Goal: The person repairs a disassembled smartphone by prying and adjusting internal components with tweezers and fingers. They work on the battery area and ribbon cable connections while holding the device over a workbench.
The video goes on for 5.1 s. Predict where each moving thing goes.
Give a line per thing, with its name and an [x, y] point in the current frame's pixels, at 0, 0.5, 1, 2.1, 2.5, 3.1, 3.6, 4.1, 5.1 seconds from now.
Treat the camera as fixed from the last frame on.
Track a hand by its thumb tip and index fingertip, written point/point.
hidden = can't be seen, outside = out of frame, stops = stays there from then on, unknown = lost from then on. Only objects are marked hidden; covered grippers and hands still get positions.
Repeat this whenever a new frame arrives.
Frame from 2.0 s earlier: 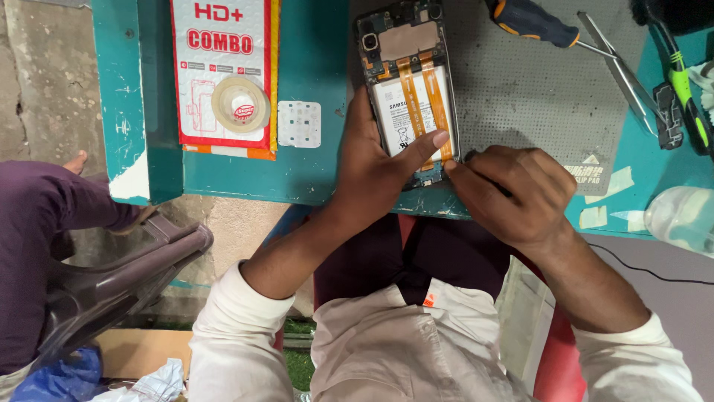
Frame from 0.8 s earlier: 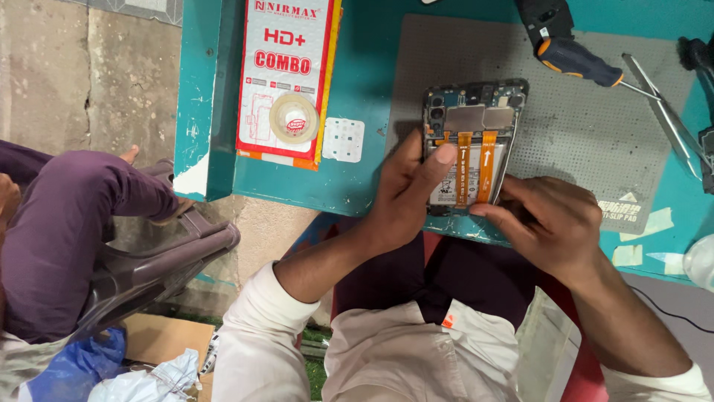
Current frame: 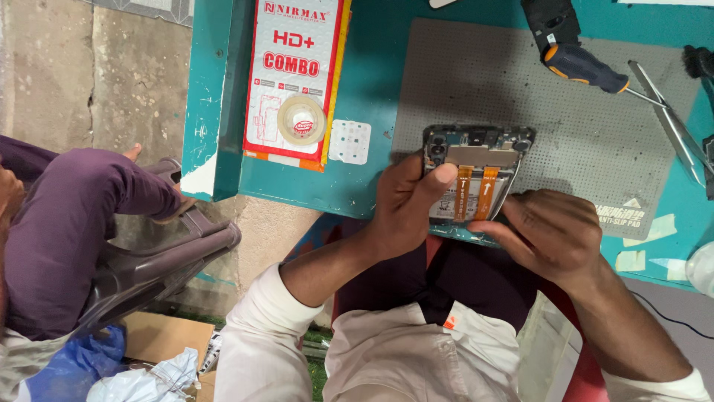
disassembled smartphone with exposed battery: [473, 176] [471, 169] [470, 173] [458, 178] [453, 180] [447, 185] [462, 210] [485, 224] [488, 219]
left hand: [446, 170]/[461, 183] [442, 164]/[458, 175] [443, 163]/[460, 165] [412, 140]/[444, 168] [410, 142]/[438, 170] [420, 146]/[437, 160] [451, 165]/[455, 185] [488, 195]/[478, 202] [496, 194]/[496, 188]
right hand: [473, 228]/[498, 205] [473, 228]/[496, 200] [473, 229]/[496, 203] [473, 235]/[493, 208] [472, 237]/[491, 208] [469, 239]/[491, 214] [497, 236]/[505, 194] [531, 196]/[516, 171] [522, 195]/[506, 183]

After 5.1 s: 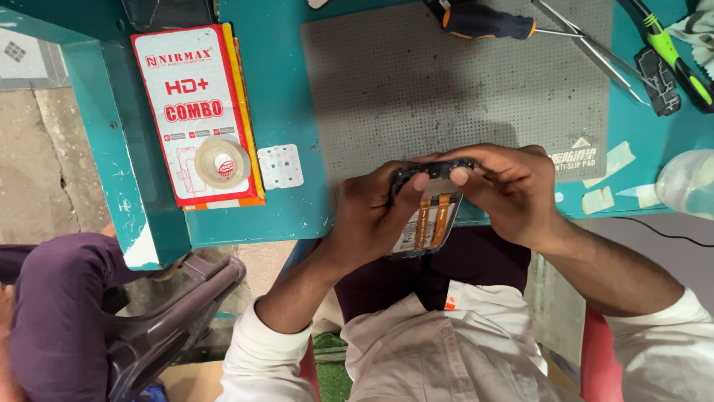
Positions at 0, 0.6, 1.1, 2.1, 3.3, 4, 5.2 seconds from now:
disassembled smartphone with exposed battery: [427, 208] [415, 186] [414, 184] [387, 151] [397, 183] [389, 204] [388, 212]
left hand: [423, 183]/[429, 172] [392, 155]/[399, 174] [407, 175]/[408, 160] [355, 150]/[361, 135] [366, 217]/[410, 165] [387, 246]/[370, 211] [383, 241]/[365, 223]
right hand: [455, 173]/[438, 164] [441, 168]/[436, 145] [443, 165]/[433, 145] [437, 187]/[432, 147] [433, 205]/[433, 180] [442, 194]/[436, 178] [423, 217]/[437, 225]

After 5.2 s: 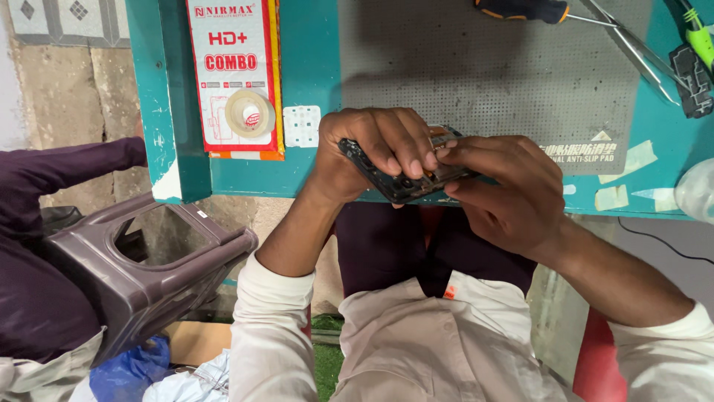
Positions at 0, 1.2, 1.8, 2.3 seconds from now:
right hand: [442, 182]/[455, 187] [445, 182]/[454, 186] [450, 178]/[459, 184] [455, 193]/[470, 185]

